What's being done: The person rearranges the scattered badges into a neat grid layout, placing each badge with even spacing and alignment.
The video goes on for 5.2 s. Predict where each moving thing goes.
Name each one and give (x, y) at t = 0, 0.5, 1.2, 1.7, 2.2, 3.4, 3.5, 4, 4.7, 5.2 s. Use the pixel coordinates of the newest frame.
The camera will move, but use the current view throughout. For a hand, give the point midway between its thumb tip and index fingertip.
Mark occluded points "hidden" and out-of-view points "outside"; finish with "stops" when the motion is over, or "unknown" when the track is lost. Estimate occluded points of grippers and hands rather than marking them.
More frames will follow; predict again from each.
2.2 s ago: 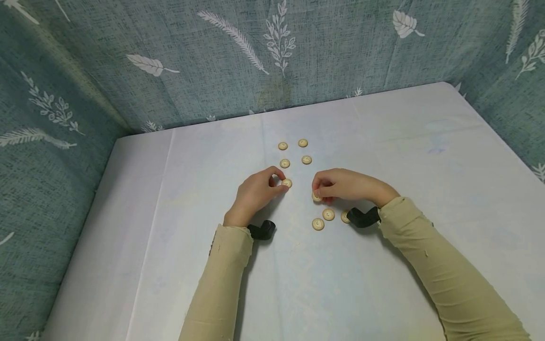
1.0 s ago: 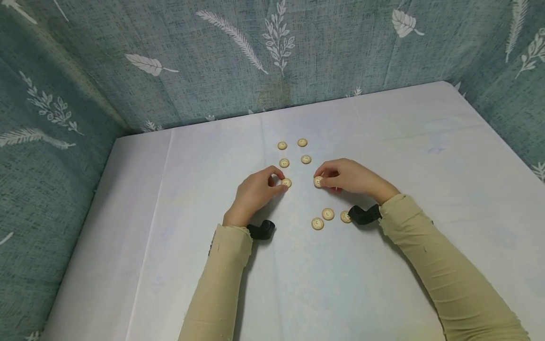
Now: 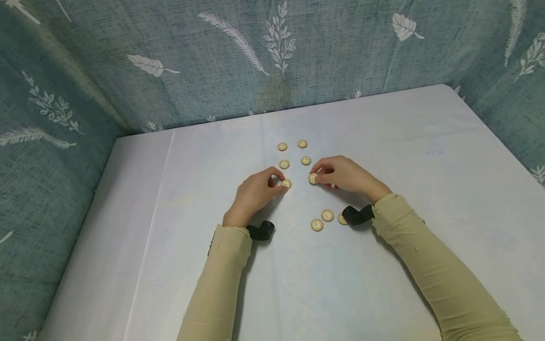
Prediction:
right hand: (305, 177) (304, 175) (303, 178) (303, 178) (303, 178) (305, 173) (306, 172) (312, 170) (312, 168) (303, 178)

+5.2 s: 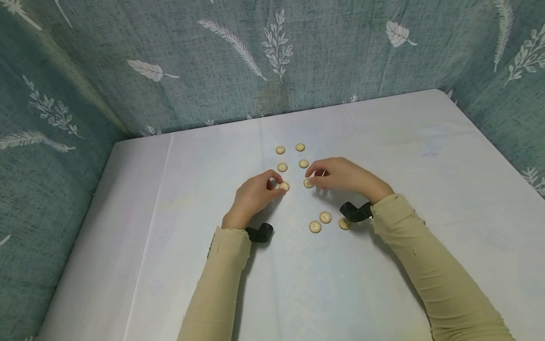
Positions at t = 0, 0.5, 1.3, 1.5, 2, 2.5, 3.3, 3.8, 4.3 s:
right hand: (301, 180) (300, 190) (306, 206) (308, 207) (312, 214) (316, 217) (318, 218) stops

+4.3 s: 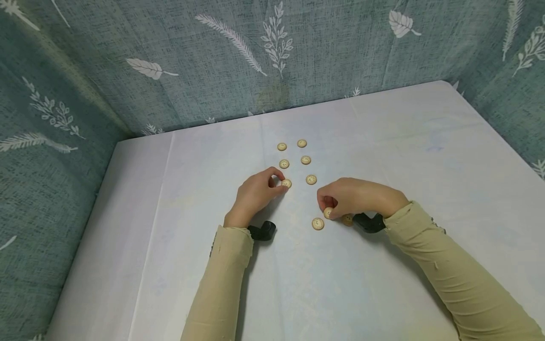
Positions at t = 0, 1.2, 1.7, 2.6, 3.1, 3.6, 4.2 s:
round cream button badge: (329, 213) (330, 205) (330, 201) (332, 182) (330, 173) (327, 154) (324, 143)
right hand: (322, 213) (322, 204) (323, 199) (325, 180) (323, 171) (320, 152) (317, 141)

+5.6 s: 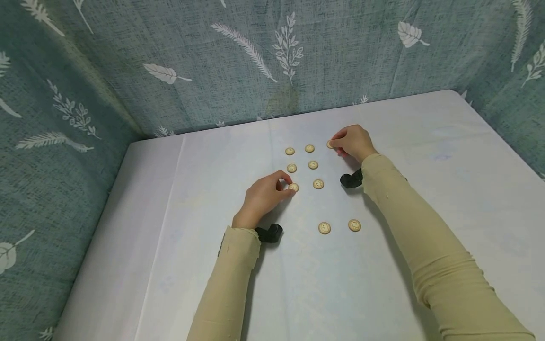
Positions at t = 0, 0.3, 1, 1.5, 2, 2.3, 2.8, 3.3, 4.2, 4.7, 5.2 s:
right hand: (324, 143) (325, 140) (328, 138) (336, 149) (326, 164) (326, 171) (319, 186) (317, 202) (314, 225) (318, 229) (319, 227)

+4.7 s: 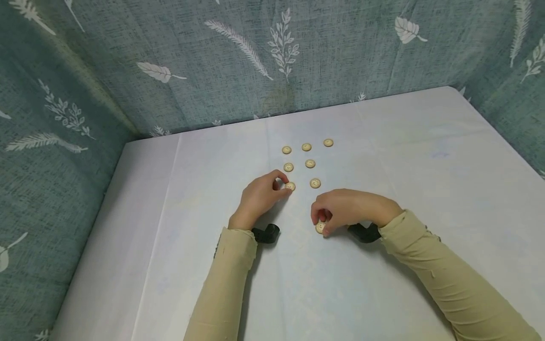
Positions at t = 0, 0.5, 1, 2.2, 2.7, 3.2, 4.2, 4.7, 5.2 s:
round cream button badge: (321, 227) (322, 227) (321, 226) (320, 223) (323, 213) (330, 200) (339, 183) (338, 181) (339, 176)
right hand: (314, 229) (315, 227) (314, 226) (311, 224) (316, 213) (321, 201) (330, 183) (329, 181) (329, 175)

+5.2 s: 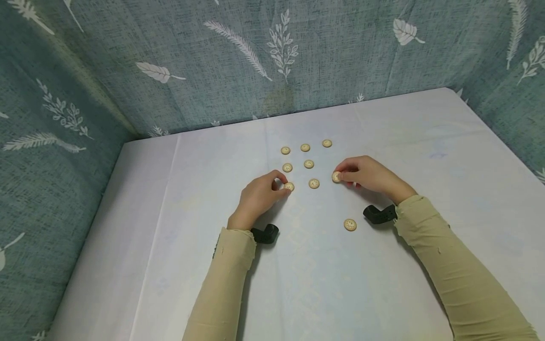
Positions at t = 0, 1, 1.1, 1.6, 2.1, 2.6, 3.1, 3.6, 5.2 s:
round cream button badge: (337, 176) (338, 173) (338, 172) (336, 165) (333, 159) stops
right hand: (328, 176) (329, 171) (329, 170) (327, 164) (324, 159) (324, 159) (324, 158) (325, 156) (338, 160)

